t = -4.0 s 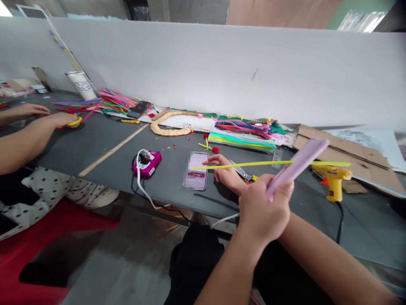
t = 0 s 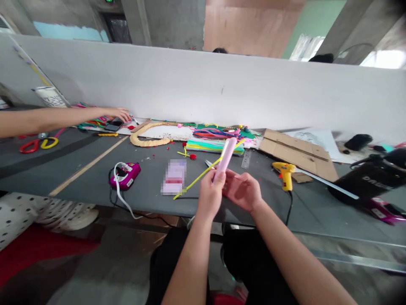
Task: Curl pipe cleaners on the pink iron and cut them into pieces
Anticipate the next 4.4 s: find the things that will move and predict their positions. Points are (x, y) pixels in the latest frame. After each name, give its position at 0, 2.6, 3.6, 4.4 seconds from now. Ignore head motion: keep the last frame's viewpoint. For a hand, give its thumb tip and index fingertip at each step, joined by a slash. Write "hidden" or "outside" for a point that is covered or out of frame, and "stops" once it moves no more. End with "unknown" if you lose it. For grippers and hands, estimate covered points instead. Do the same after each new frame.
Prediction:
pink hair straightening iron: (224, 161) (243, 164) (237, 156) (225, 150)
yellow pipe cleaner: (211, 167) (253, 159) (227, 153) (225, 129)
left hand: (227, 171)/(228, 176) (244, 180)/(235, 183) (231, 163)/(230, 172) (223, 157)/(222, 163)
right hand: (233, 175)/(221, 171) (243, 164)/(234, 168) (273, 141)/(264, 138) (248, 159)/(247, 167)

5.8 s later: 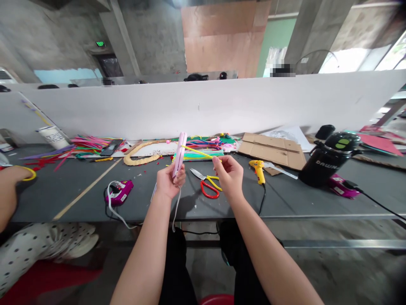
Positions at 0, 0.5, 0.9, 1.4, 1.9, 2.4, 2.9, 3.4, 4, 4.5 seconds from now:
pink hair straightening iron: (180, 157) (184, 156) (187, 159) (187, 160) (187, 160) (187, 160) (173, 161) (186, 161) (192, 161) (190, 161)
yellow pipe cleaner: (198, 152) (198, 152) (197, 153) (191, 160) (197, 159) (191, 157) (201, 156) (201, 142) (187, 151) (189, 153)
left hand: (177, 163)/(183, 167) (181, 164)/(187, 168) (188, 165)/(192, 166) (185, 161)/(193, 168) unknown
right hand: (216, 159)/(215, 164) (212, 161)/(211, 157) (214, 161)/(212, 160) (211, 165)/(208, 166) (211, 166)/(209, 168) (208, 166)/(206, 173) (229, 156)/(225, 162) (223, 155)/(218, 159) (207, 162)/(205, 167) (208, 163)/(206, 168)

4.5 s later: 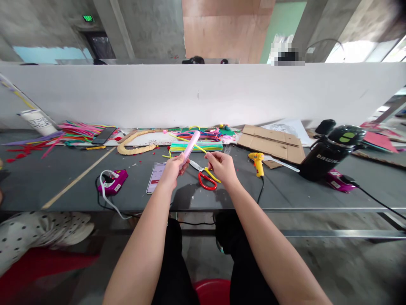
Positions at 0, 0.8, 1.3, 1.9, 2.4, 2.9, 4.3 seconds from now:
pink hair straightening iron: (188, 151) (174, 149) (167, 146) (172, 145) (177, 149) (177, 149) (184, 149)
yellow pipe cleaner: (188, 142) (205, 141) (199, 138) (204, 142) (205, 150) (225, 145) (210, 148)
left hand: (187, 153)/(189, 162) (172, 150)/(178, 156) (164, 146)/(172, 153) (170, 146)/(177, 154) (175, 152)/(183, 159) (175, 151)/(181, 159) (180, 151)/(185, 161)
right hand: (207, 153)/(204, 159) (225, 145)/(222, 143) (255, 192)/(197, 223) (196, 162)/(197, 170) (202, 148)/(200, 146) (226, 141)/(223, 144) (216, 147)/(210, 153)

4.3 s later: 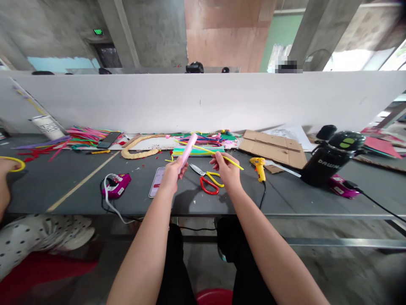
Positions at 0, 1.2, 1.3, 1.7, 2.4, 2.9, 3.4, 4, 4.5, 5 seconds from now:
pink hair straightening iron: (187, 153) (197, 157) (197, 157) (191, 155) (175, 151) (190, 155) (196, 157) (181, 153) (186, 155) (188, 157)
yellow pipe cleaner: (212, 152) (209, 152) (209, 152) (207, 150) (227, 145) (225, 158) (201, 156) (191, 149) (199, 147) (199, 150)
left hand: (183, 155)/(188, 165) (197, 161)/(200, 168) (197, 161)/(199, 168) (191, 159)/(193, 166) (175, 154)/(182, 158) (191, 160)/(195, 162) (198, 161)/(201, 164) (183, 154)/(189, 158) (187, 157)/(191, 163) (189, 159)/(193, 166)
right hand: (218, 152)/(212, 158) (214, 153)/(210, 158) (214, 153)/(210, 158) (218, 152)/(211, 157) (242, 147)/(236, 151) (231, 148)/(226, 154) (212, 155)/(213, 152) (199, 165)/(199, 169) (209, 159)/(207, 162) (211, 158)/(208, 162)

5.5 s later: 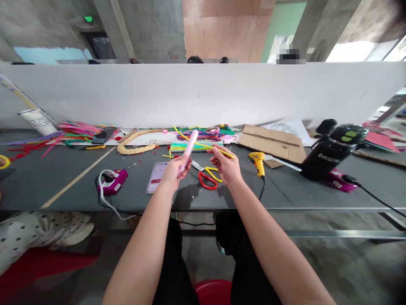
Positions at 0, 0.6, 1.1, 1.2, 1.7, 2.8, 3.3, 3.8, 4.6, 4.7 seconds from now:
pink hair straightening iron: (188, 152) (178, 149) (164, 149) (167, 149) (182, 149) (172, 147) (166, 149) (186, 151) stops
yellow pipe cleaner: (203, 145) (207, 143) (213, 142) (213, 142) (211, 143) (205, 143) (211, 139) (208, 143) (201, 149) (201, 150)
left hand: (189, 155)/(192, 162) (179, 151)/(182, 158) (168, 150)/(171, 154) (170, 150)/(174, 155) (183, 153)/(189, 159) (173, 149)/(177, 156) (168, 150)/(174, 155) (187, 155)/(191, 161) stops
right hand: (216, 148)/(213, 146) (224, 144)/(220, 150) (231, 142)/(229, 147) (232, 142)/(230, 146) (225, 143)/(222, 146) (221, 144)/(218, 147) (226, 143)/(223, 144) (221, 144)/(219, 144) (210, 149)/(208, 151) (210, 149)/(208, 151)

